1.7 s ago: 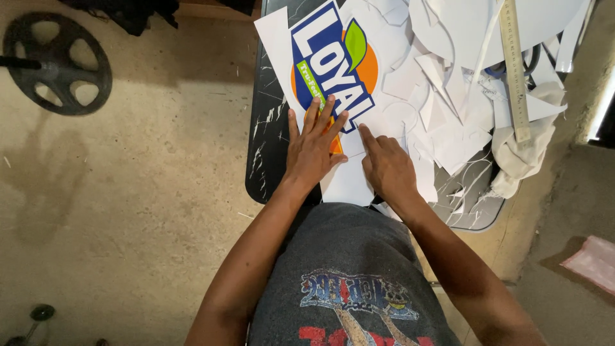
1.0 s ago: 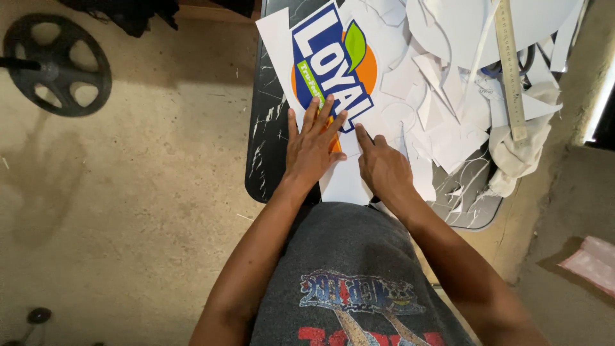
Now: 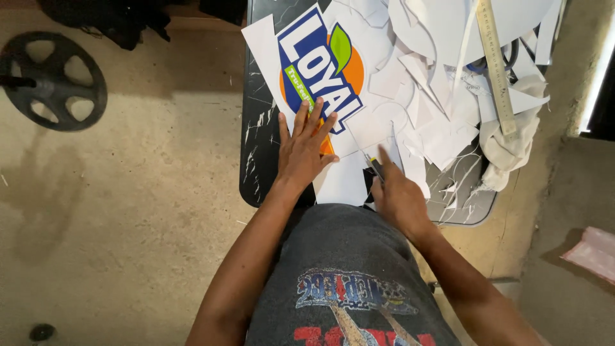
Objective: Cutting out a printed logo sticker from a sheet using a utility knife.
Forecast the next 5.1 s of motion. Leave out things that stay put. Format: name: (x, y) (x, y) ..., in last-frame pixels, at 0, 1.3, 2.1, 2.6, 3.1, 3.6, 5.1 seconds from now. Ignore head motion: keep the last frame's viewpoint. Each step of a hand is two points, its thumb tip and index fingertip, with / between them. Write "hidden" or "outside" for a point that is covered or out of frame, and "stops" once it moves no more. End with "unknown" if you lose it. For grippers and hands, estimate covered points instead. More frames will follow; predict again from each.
LOYAL logo sticker sheet: (318, 82) (307, 77) (298, 119) (292, 124) (286, 127) stops
black and yellow utility knife: (378, 170) (377, 141) (387, 87) (363, 118) (354, 125) (353, 122) (354, 128)
left hand: (336, 163)/(335, 115) (262, 47)/(240, 11) (240, 164)/(239, 159) (303, 155)/(295, 136) (337, 152)/(335, 119) stops
right hand: (375, 180)/(384, 145) (364, 134)/(367, 134) (369, 93)/(376, 88) (355, 127)/(363, 93) (352, 134)/(353, 101) stops

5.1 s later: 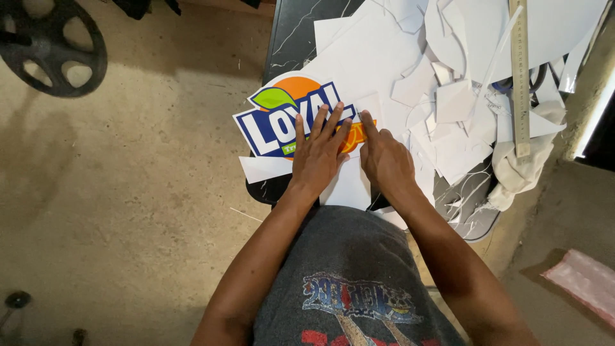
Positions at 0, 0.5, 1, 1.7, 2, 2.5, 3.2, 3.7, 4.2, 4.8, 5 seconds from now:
LOYAL logo sticker sheet: (297, 127) (297, 127) (299, 129) (303, 112) (321, 85) (353, 68) stops
black and yellow utility knife: (368, 136) (369, 140) (394, 133) (392, 138) (377, 153) (381, 153) (367, 153) (367, 153) (364, 152) (361, 154) (359, 153)
left hand: (347, 157)/(351, 120) (348, 157)/(351, 121) (346, 163)/(346, 122) (249, 94)/(228, 68) (298, 21)/outside (353, 44)/(357, 11) (344, 153)/(348, 105) stops
right hand: (366, 144)/(367, 111) (365, 149)/(367, 117) (384, 141)/(396, 125) (382, 145)/(392, 134) (369, 162)/(372, 153) (374, 165)/(384, 133) (363, 165)/(368, 131) (363, 166)/(368, 132) (362, 165)/(365, 131) stops

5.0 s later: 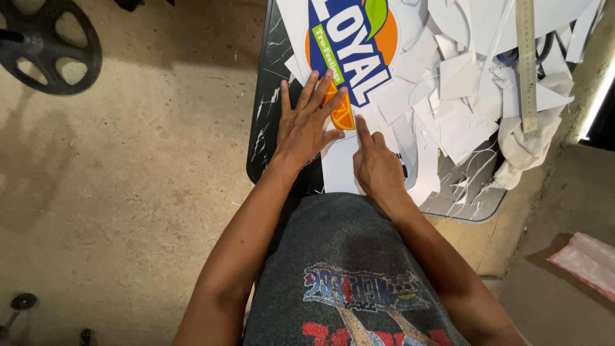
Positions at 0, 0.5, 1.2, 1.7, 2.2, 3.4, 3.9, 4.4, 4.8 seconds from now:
black and yellow utility knife: (360, 136) (360, 138) (362, 150) (364, 157) (372, 154) (359, 135) (360, 136) (365, 155) (380, 159)
right hand: (360, 150)/(361, 116) (359, 151)/(361, 117) (360, 163)/(362, 128) (362, 170)/(365, 136) (368, 166)/(373, 131) (357, 147)/(360, 113) (358, 148)/(360, 113) (361, 168)/(364, 134) (374, 165)/(384, 130)

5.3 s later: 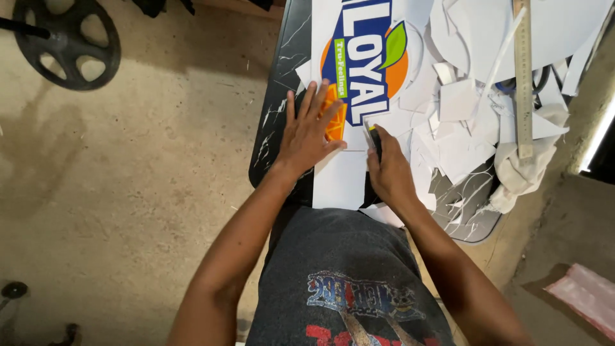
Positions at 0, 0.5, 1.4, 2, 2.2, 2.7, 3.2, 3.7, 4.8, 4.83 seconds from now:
black and yellow utility knife: (375, 145) (360, 151) (354, 148) (362, 148) (364, 149) (369, 154) (368, 159) (356, 146) (364, 152) (364, 153)
left hand: (341, 148)/(341, 104) (329, 154)/(338, 98) stops
right hand: (367, 152)/(375, 127) (362, 164)/(361, 131) (358, 163)/(352, 130) (358, 165)/(352, 130) (359, 166)/(353, 131) (363, 172)/(357, 137) (371, 172)/(364, 139) (361, 157)/(354, 127) (363, 166)/(356, 134) (364, 166)/(356, 134)

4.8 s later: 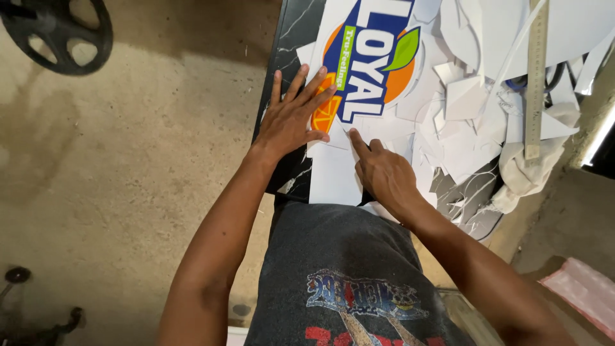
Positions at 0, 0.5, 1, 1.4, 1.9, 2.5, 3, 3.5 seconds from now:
LOYAL logo sticker sheet: (364, 62) (364, 62) (363, 63) (378, 38) (346, 1) (319, 16) (304, 69) (311, 65)
black and yellow utility knife: (362, 148) (386, 147) (381, 132) (405, 131) (487, 98) (399, 124) (419, 101) (423, 104)
left hand: (326, 146)/(336, 85) (328, 133)/(321, 79) (326, 104)/(327, 101) (328, 96)/(339, 88) (307, 84)/(319, 69) (336, 101)/(336, 77) (306, 118)/(314, 109) (312, 118)/(324, 112)
right hand: (361, 162)/(354, 129) (369, 153)/(375, 148) (361, 131)/(370, 130) (379, 126)/(393, 125) (458, 97)/(471, 81) (381, 115)/(382, 104) (398, 101)/(394, 91) (403, 102)/(402, 95)

